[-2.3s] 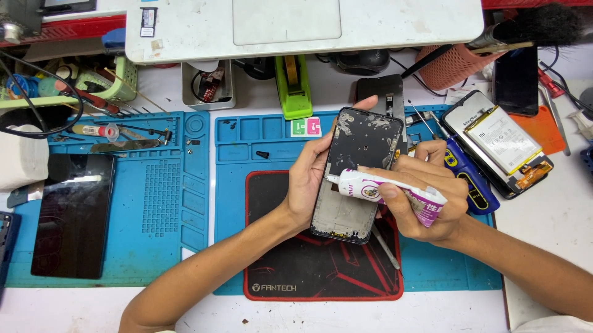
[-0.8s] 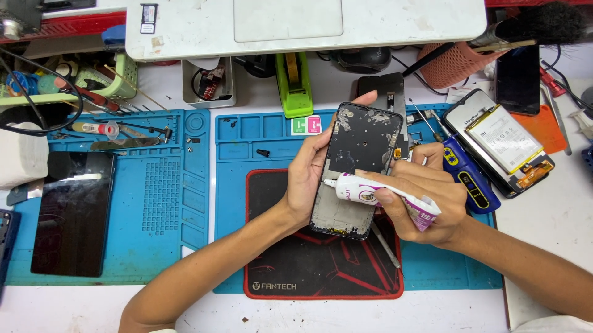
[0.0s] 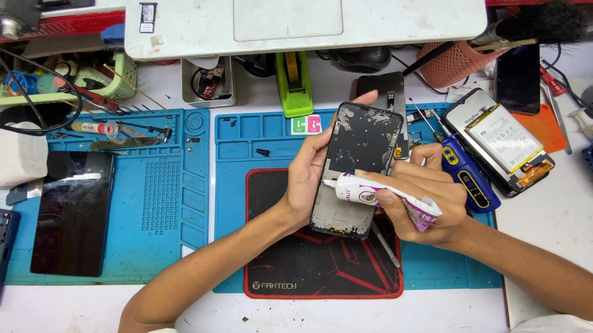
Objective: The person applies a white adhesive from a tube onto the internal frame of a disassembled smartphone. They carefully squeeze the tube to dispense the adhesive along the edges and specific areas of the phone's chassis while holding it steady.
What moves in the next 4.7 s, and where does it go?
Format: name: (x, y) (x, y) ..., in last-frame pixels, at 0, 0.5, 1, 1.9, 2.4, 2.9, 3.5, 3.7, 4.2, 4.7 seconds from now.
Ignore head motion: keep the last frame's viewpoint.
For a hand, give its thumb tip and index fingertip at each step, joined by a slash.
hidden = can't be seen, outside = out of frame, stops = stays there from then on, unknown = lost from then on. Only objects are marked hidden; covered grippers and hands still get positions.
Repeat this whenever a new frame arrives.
white and purple adhesive tube: (385, 194) (385, 193) (393, 180) (382, 197) (378, 199) (372, 206) (366, 222) (368, 217) (370, 213) (372, 208)
left hand: (334, 125)/(375, 95) (323, 133)/(351, 121) (327, 132)/(356, 121) (325, 131)/(353, 121) (322, 131)/(349, 116) (320, 128)/(349, 120) (318, 127)/(346, 108) (318, 129)/(346, 116) stops
right hand: (379, 187)/(363, 173) (380, 186)/(362, 172) (389, 172)/(371, 155) (378, 187)/(359, 173) (373, 192)/(356, 175) (367, 204)/(354, 181) (359, 221)/(344, 198) (363, 215)/(347, 193) (364, 212)/(348, 189) (368, 204)/(353, 183)

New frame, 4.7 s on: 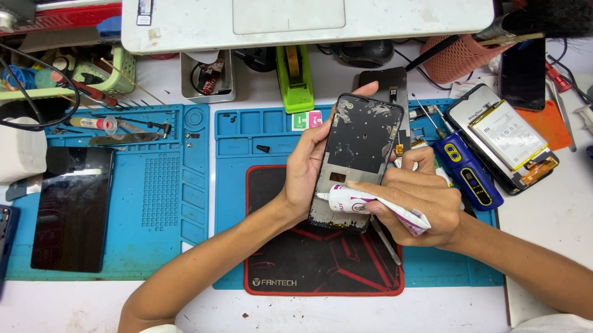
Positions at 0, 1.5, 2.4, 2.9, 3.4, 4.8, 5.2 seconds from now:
black and silver smartphone frame: (356, 163) (358, 163) (358, 163) (347, 147) (321, 113) (360, 198) (360, 199)
white and purple adhesive tube: (374, 205) (381, 198) (380, 200) (425, 169) (396, 129) (374, 200) (372, 199)
left hand: (322, 127)/(349, 115) (325, 128)/(352, 112) (324, 128)/(350, 111) (315, 105)/(351, 65) (281, 107)/(328, 75) (384, 160)/(402, 186) (381, 163)/(404, 190)
right hand: (370, 201)/(355, 180) (377, 191)/(360, 172) (374, 194)/(361, 175) (431, 159)/(438, 160) (411, 107)/(369, 112) (369, 207)/(349, 186) (364, 203)/(346, 184)

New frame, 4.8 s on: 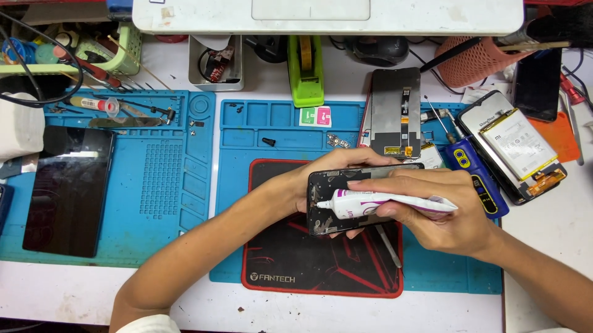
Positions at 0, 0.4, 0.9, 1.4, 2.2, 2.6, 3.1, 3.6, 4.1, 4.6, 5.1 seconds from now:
black and silver smartphone frame: (367, 199) (367, 200) (368, 200) (369, 201) (369, 202) (369, 204) (370, 204) (372, 184) (372, 178) stops
white and purple adhesive tube: (385, 203) (383, 201) (381, 198) (382, 198) (383, 193) (384, 191) (385, 191) (393, 187) (379, 201) stops
left hand: (394, 162)/(411, 190) (391, 164)/(412, 193) (392, 164)/(417, 182) (393, 162)/(410, 195) (391, 159)/(377, 209) (392, 160)/(381, 209) (387, 156)/(385, 206) (384, 146)/(415, 144) (376, 137)/(401, 134) (377, 140)/(403, 138) (373, 134)/(400, 130)
right hand: (380, 209)/(359, 186) (374, 204)/(356, 184) (373, 202)/(357, 182) (375, 202)/(357, 182) (377, 199)/(361, 175) (377, 197)/(364, 175) (377, 187)/(364, 175) (388, 193)/(374, 164) (368, 207)/(354, 181) stops

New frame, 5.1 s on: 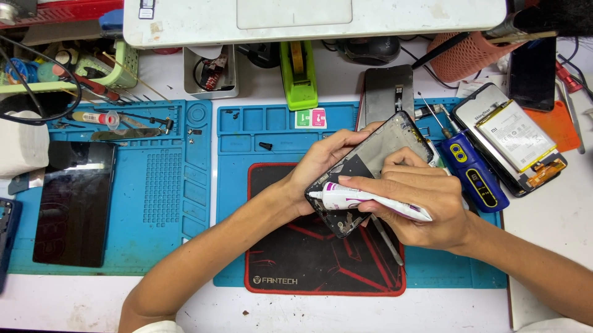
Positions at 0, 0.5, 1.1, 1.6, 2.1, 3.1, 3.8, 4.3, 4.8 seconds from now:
black and silver smartphone frame: (369, 174) (368, 168) (368, 169) (368, 168) (365, 166) (362, 160) stops
left hand: (365, 134)/(392, 129) (362, 130)/(383, 143) (362, 130)/(390, 125) (362, 130)/(387, 134) (358, 126)/(387, 116) (345, 121)/(373, 105) (345, 121)/(371, 112) (344, 120)/(372, 103) (345, 122)/(373, 106)
right hand: (359, 205)/(347, 179) (361, 204)/(349, 180) (362, 202)/(352, 178) (360, 205)/(350, 181) (365, 202)/(353, 178) (366, 196)/(354, 174) stops

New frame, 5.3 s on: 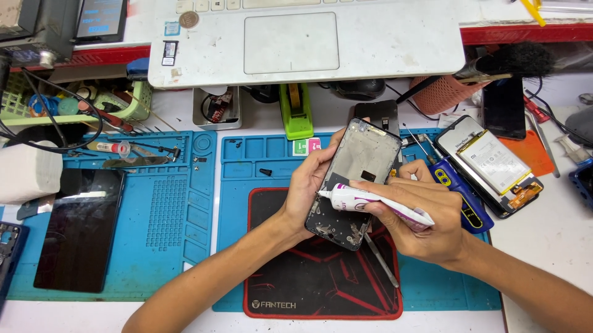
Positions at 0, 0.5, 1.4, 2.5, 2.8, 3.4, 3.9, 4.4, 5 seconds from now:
black and silver smartphone frame: (353, 184) (349, 195) (347, 193) (350, 195) (350, 194) (355, 214) (357, 223) stops
white and purple adhesive tube: (376, 203) (369, 225) (365, 225) (371, 215) (372, 214) (425, 164) (408, 187) stops
left hand: (335, 148)/(361, 153) (335, 145)/(360, 133) (331, 145)/(357, 130) (334, 145)/(359, 130) (333, 144)/(361, 131) (338, 153)/(368, 152) (344, 160)/(391, 149) stops
right hand: (366, 203)/(358, 183) (358, 224)/(347, 204) (354, 226)/(343, 204) (361, 214)/(349, 194) (362, 214)/(350, 194) (422, 160)/(413, 148) (399, 184)/(396, 163) stops

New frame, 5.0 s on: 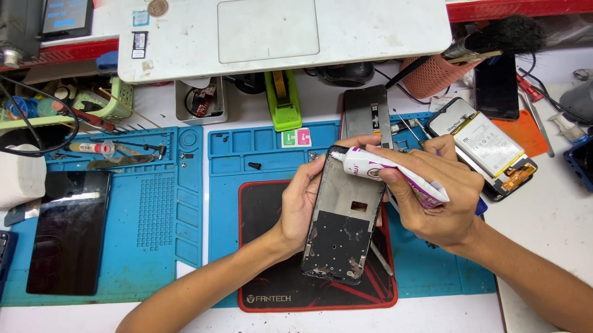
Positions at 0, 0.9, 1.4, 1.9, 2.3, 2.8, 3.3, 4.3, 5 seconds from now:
white and purple adhesive tube: (391, 172) (392, 174) (391, 175) (390, 175) (389, 178) (388, 181) (386, 183) (385, 186) (383, 188)
right hand: (383, 169)/(377, 148) (384, 168)/(379, 149) (383, 170)/(379, 151) (383, 171)/(378, 151) (381, 173)/(375, 154) (379, 178)/(372, 157) (379, 179)/(370, 159) (378, 182)/(368, 163) (376, 183)/(366, 166)

